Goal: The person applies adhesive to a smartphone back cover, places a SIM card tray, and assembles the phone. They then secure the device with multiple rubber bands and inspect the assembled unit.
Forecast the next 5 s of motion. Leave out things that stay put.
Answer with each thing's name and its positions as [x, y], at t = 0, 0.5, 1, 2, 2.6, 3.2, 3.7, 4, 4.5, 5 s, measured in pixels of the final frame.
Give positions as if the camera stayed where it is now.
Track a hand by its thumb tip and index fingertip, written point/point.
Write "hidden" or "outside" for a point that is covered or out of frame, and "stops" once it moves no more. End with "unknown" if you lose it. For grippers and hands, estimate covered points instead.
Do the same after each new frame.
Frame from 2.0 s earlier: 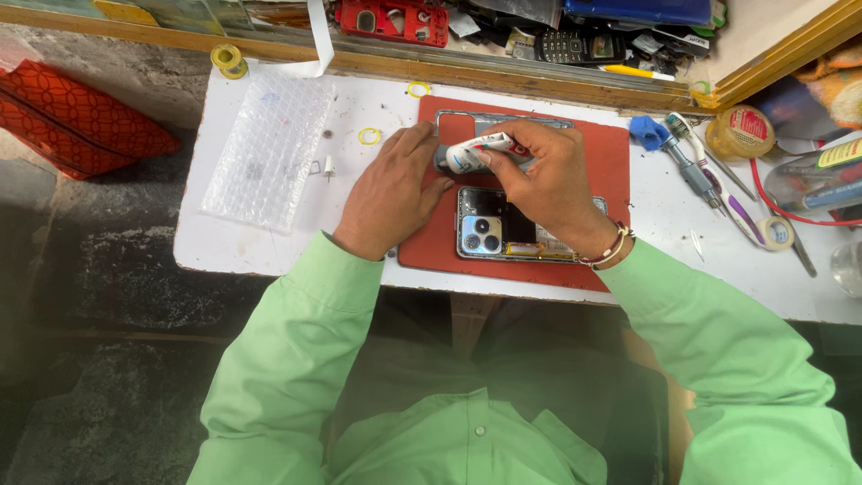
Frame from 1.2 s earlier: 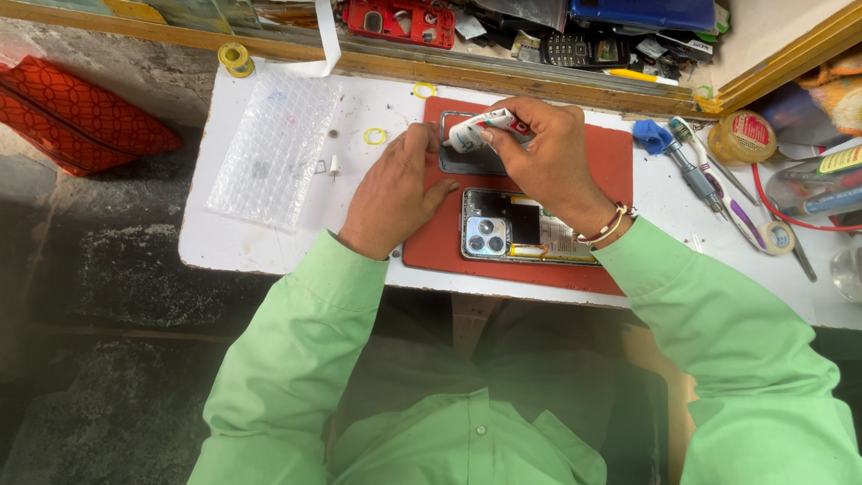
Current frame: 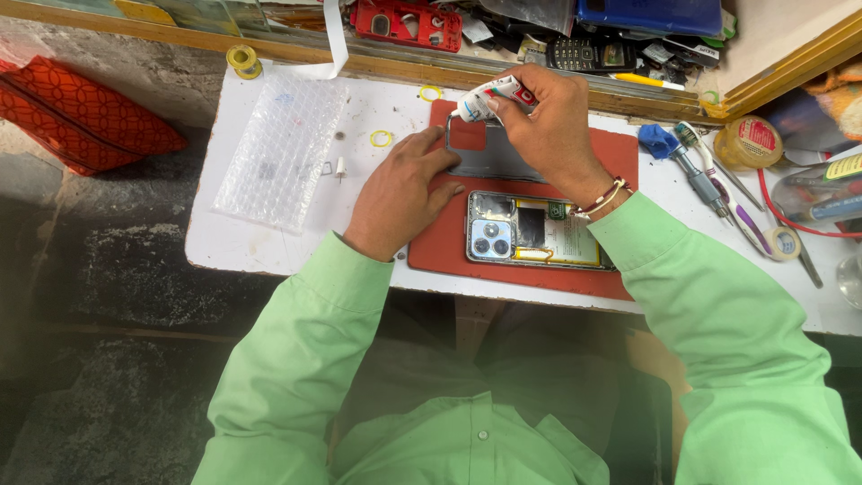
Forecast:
white adhesive tube: [490, 98] [487, 149] [492, 157] [495, 372] [373, 478] outside outside outside outside outside
small white tube cap: [341, 167] [341, 167] [341, 167] [341, 167] [342, 159] [456, 220] [529, 263] [529, 262] [530, 257] [530, 265]
left hand: [458, 190]/[454, 161] [460, 189]/[436, 140] [460, 188]/[436, 139] [462, 289]/[480, 260] [369, 307]/[392, 280] [406, 278]/[414, 244] [487, 290]/[495, 256] stops
right hand: [490, 96]/[493, 89] [499, 149]/[501, 133] [501, 158]/[503, 143] [469, 336]/[482, 305] [344, 159]/[329, 137] [467, 211]/[456, 198] [518, 256]/[532, 199] [516, 256]/[533, 196] [519, 250]/[535, 192] [518, 257]/[523, 222]

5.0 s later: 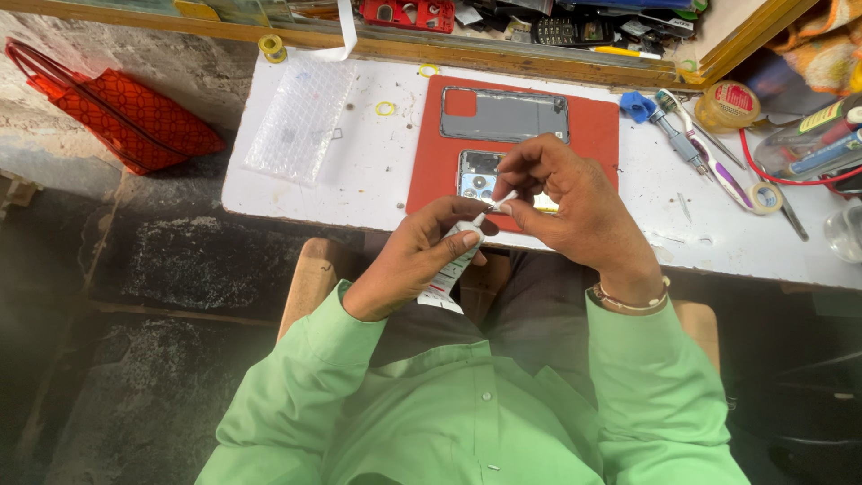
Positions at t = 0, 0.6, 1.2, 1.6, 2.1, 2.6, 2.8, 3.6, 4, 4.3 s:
white adhesive tube: [451, 265] [449, 270] [436, 253] [403, 221] [402, 197] [408, 124] [394, 113] stops
small white tube cap: [506, 199] [494, 199] [460, 204] [424, 163] hidden hidden hidden hidden hidden hidden
bubble wrap pouch: [300, 119] [300, 119] [300, 119] [300, 119] [300, 119] [309, 117] [298, 102] [283, 98] [284, 96] [279, 107]
left hand: [476, 235]/[488, 209] [477, 234]/[484, 217] [461, 223]/[434, 150] [427, 187]/[400, 117] [417, 157]/[390, 98] [338, 179]/[276, 126] [314, 153]/[264, 125] [307, 133]/[267, 108] [329, 140]/[318, 122] [335, 144]/[329, 132]
right hand: [504, 205]/[506, 171] [494, 206]/[493, 172] [460, 194]/[469, 192] [423, 159]/[435, 168] [412, 131]/[440, 153] [407, 79]/[434, 81] [374, 117]/[381, 111] [335, 107]/[337, 105] [349, 101]/[351, 104] [354, 103]/[354, 98]

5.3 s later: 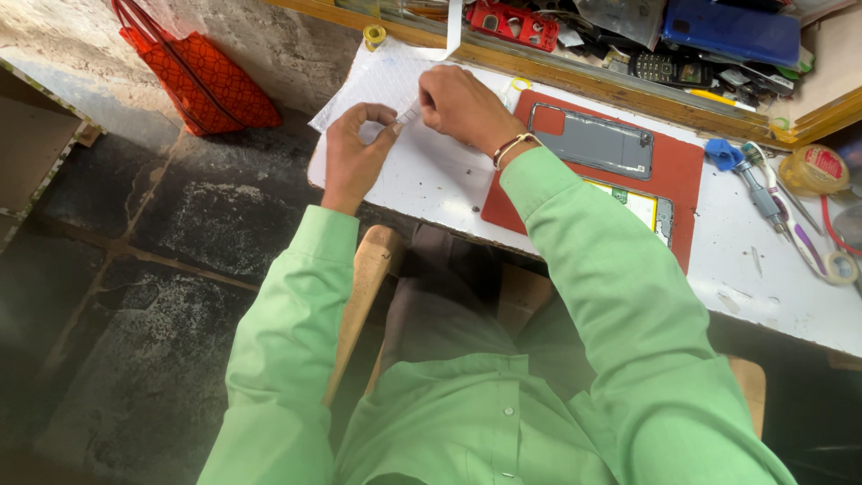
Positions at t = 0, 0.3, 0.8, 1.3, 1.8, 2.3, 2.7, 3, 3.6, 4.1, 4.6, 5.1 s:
SIM card tray: [405, 117] [417, 128] [504, 166] [533, 174] [547, 177] [543, 180] [534, 183] [515, 183] [507, 180] [511, 177] [513, 178] [503, 177]
left hand: [396, 127]/[390, 124] [408, 129]/[407, 122] [495, 159]/[493, 151] [521, 168]/[522, 160] [537, 180]/[538, 176] [536, 181]/[536, 176] [525, 179]/[524, 171] [508, 177]/[507, 169] [500, 171]/[495, 172] [502, 171]/[499, 167] [504, 172]/[498, 169] [495, 170]/[490, 171]
right hand: [426, 106]/[433, 102] [479, 95]/[474, 87] [531, 176]/[534, 148] [543, 182]/[566, 130] [555, 187]/[567, 144] [551, 187]/[552, 178] [546, 189]/[546, 180] [526, 186]/[528, 179] [529, 177]/[523, 173] [524, 179]/[527, 172] [532, 172]/[534, 146] [520, 169]/[511, 165]

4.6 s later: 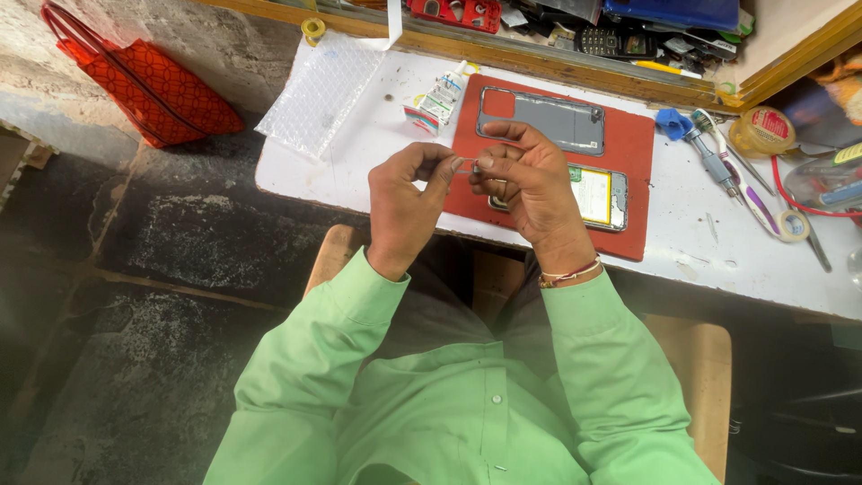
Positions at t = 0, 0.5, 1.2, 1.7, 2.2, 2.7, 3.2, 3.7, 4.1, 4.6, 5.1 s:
smartphone body: [585, 195] [585, 195] [585, 195] [585, 195] [585, 195] [585, 195] [585, 195] [559, 188] [565, 193] [592, 189] [665, 148]
SIM card tray: [466, 164] [457, 164] [453, 155] [458, 157] [463, 162] [464, 168] [454, 168] [451, 169] [452, 168] [479, 181] [475, 177]
small red and white SIM card: hidden hidden hidden hidden hidden hidden [461, 169] [459, 169] [458, 168] [489, 181] [484, 177]
left hand: [457, 159]/[452, 157] [450, 158]/[446, 159] [438, 150]/[434, 152] [445, 153]/[440, 152] [453, 160]/[452, 156] [456, 163]/[454, 158] [442, 161]/[441, 161] [439, 161]/[438, 161] [439, 160]/[436, 160] [464, 170]/[460, 174] [459, 167]/[456, 171]
right hand: [486, 157]/[487, 130] [475, 155]/[466, 151] [518, 152]/[520, 147] [498, 163]/[498, 152] [476, 165]/[485, 133] [476, 169]/[485, 141] [519, 150]/[518, 143] [563, 227]/[580, 160] [560, 237]/[581, 148] [593, 240]/[632, 137] [707, 156]/[640, 110]

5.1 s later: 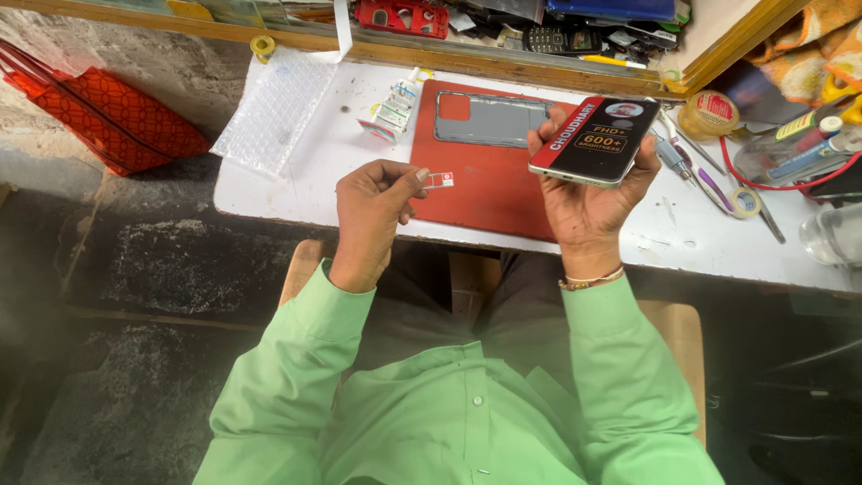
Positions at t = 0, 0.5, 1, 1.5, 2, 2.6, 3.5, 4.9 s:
smartphone body: [595, 139] [587, 147] [579, 134] [569, 162] [546, 170] [538, 173] [546, 188] [514, 192]
SIM card tray: [438, 181] [465, 189] [439, 174] [485, 141] [494, 117] [483, 120] hidden hidden
small red and white SIM card: [447, 179] [474, 185] [447, 170] [494, 136] [503, 112] [493, 118] hidden hidden
left hand: [421, 172]/[420, 176] [448, 187]/[443, 193] [423, 172]/[419, 178] [468, 137]/[462, 142] [482, 108]/[476, 114] [472, 114]/[464, 122] [520, 132]/[526, 81] [470, 223]/[469, 140]
right hand: [655, 142]/[589, 102] [638, 159]/[597, 102] [607, 137]/[555, 110] [596, 156]/[567, 162] [577, 159]/[538, 155] [563, 163]/[527, 155] [570, 175]/[529, 178] [538, 152]/[539, 77]

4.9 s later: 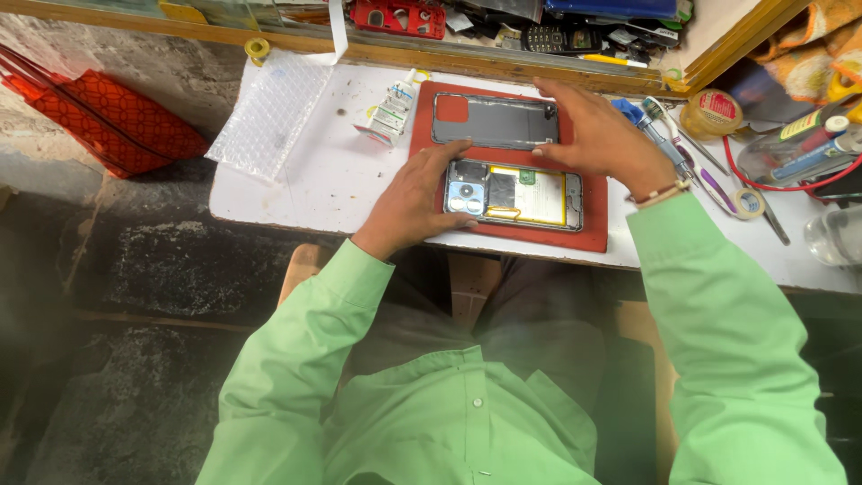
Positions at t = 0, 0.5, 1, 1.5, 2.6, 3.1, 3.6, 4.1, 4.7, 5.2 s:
phone back cover, floral outside and grey inside: [496, 120] [503, 119] [560, 134] [569, 169] [516, 194] [514, 195] [514, 195] [515, 194] [552, 174] [531, 155]
smartphone body: [513, 195] [514, 197] [514, 197] [514, 197] [514, 197] [514, 197] [514, 197] [515, 197] [552, 166] [535, 147]
left hand: [470, 225]/[468, 141] [454, 150]/[414, 96] [486, 126]/[495, 117] [506, 152]/[526, 128] [452, 222]/[452, 150] [450, 222]/[460, 164] [449, 221]/[458, 183] [471, 196]/[456, 136] [484, 179]/[478, 167] [499, 154]/[507, 140]
right hand: [538, 153]/[538, 77] [541, 158]/[538, 63] [642, 145]/[613, 117] [635, 225]/[599, 183] [558, 238]/[545, 190] [556, 241]/[543, 194] [559, 242]/[544, 197] [544, 238]/[543, 185] [616, 170]/[633, 149] [574, 152]/[583, 125]

